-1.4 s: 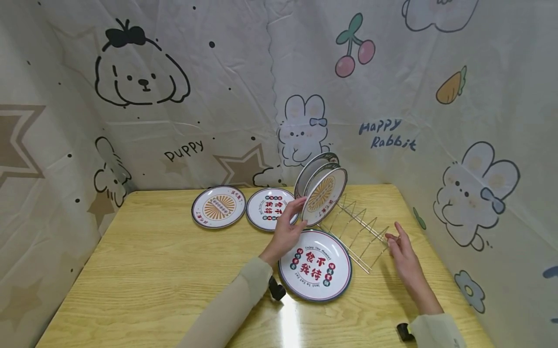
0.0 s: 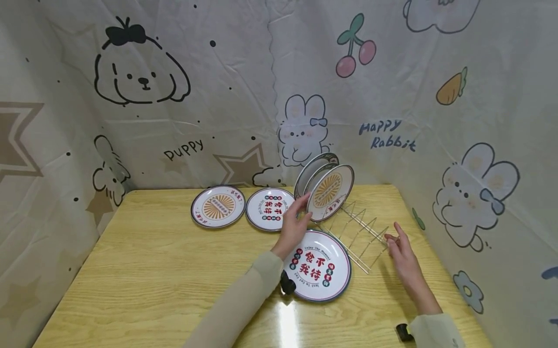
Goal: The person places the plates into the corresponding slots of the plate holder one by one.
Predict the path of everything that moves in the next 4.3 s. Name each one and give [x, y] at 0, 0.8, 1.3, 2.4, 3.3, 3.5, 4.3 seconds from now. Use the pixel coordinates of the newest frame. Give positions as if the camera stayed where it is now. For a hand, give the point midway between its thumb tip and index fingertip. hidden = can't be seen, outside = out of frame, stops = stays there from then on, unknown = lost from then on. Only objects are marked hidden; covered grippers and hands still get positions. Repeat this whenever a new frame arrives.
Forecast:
left hand: [311, 201] [312, 203] [310, 204] [217, 194] [193, 209] [194, 211] [197, 212]

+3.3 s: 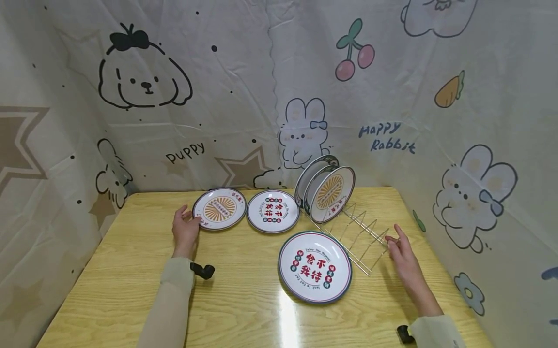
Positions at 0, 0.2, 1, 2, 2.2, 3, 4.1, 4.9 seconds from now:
white plate with orange sunburst: [219, 209] [219, 209] [219, 210] [216, 204] [222, 202] [250, 199] [300, 196] [323, 197]
left hand: [194, 211] [195, 213] [199, 215] [199, 214] [205, 214] [231, 214] [281, 211] [305, 210]

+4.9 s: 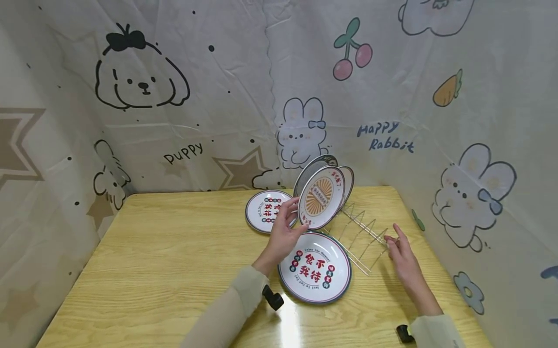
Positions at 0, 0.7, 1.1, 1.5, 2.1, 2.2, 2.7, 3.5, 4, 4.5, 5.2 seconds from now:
white plate with orange sunburst: [321, 197] [329, 201] [327, 203] [329, 205] [331, 204] [332, 204] [334, 204] stops
left hand: [303, 210] [312, 213] [312, 213] [315, 214] [317, 213] [317, 214] [320, 216] [320, 217] [287, 203] [248, 206] [247, 215]

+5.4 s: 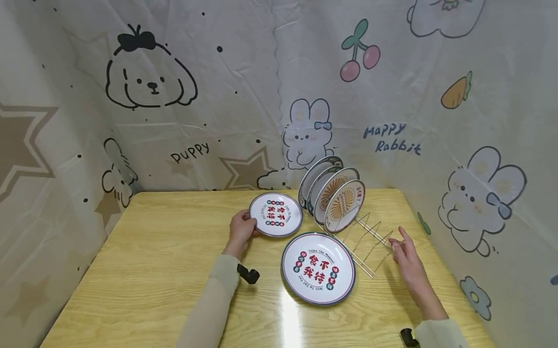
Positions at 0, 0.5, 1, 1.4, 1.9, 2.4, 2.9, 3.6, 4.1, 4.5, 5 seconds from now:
small white plate with red characters: [276, 215] [273, 216] [265, 211] [258, 203] [266, 203] [277, 202] [300, 205] [328, 209] [336, 210] [339, 211] [345, 214]
left hand: [254, 215] [252, 214] [246, 214] [244, 214] [254, 216] [265, 216] [286, 219] [312, 221] [321, 221] [322, 220] [326, 222]

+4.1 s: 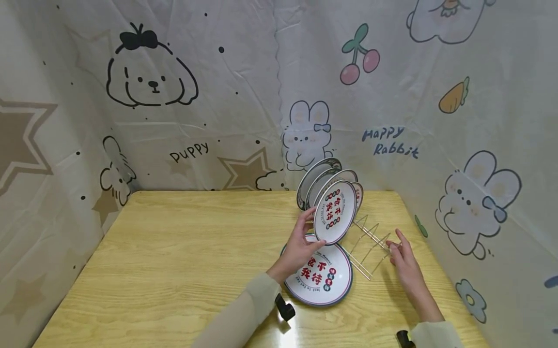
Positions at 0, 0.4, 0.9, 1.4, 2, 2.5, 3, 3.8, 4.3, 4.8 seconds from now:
small white plate with red characters: [335, 212] [337, 212] [343, 216] [347, 215] [351, 215] stops
left hand: [319, 222] [320, 222] [325, 223] [328, 221] [333, 224] [333, 225] [324, 224] [283, 237] [286, 251] [286, 253]

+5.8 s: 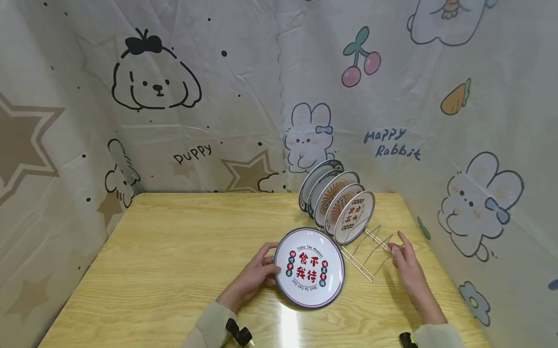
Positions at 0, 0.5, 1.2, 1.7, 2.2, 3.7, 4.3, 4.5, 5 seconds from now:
large white plate with red characters: [309, 268] [305, 268] [306, 257] [312, 250] [324, 243] [342, 232] [349, 235] [352, 233] [355, 230]
left hand: [282, 255] [279, 256] [281, 254] [286, 252] [299, 248] [319, 242] [328, 246] [330, 245] [332, 240]

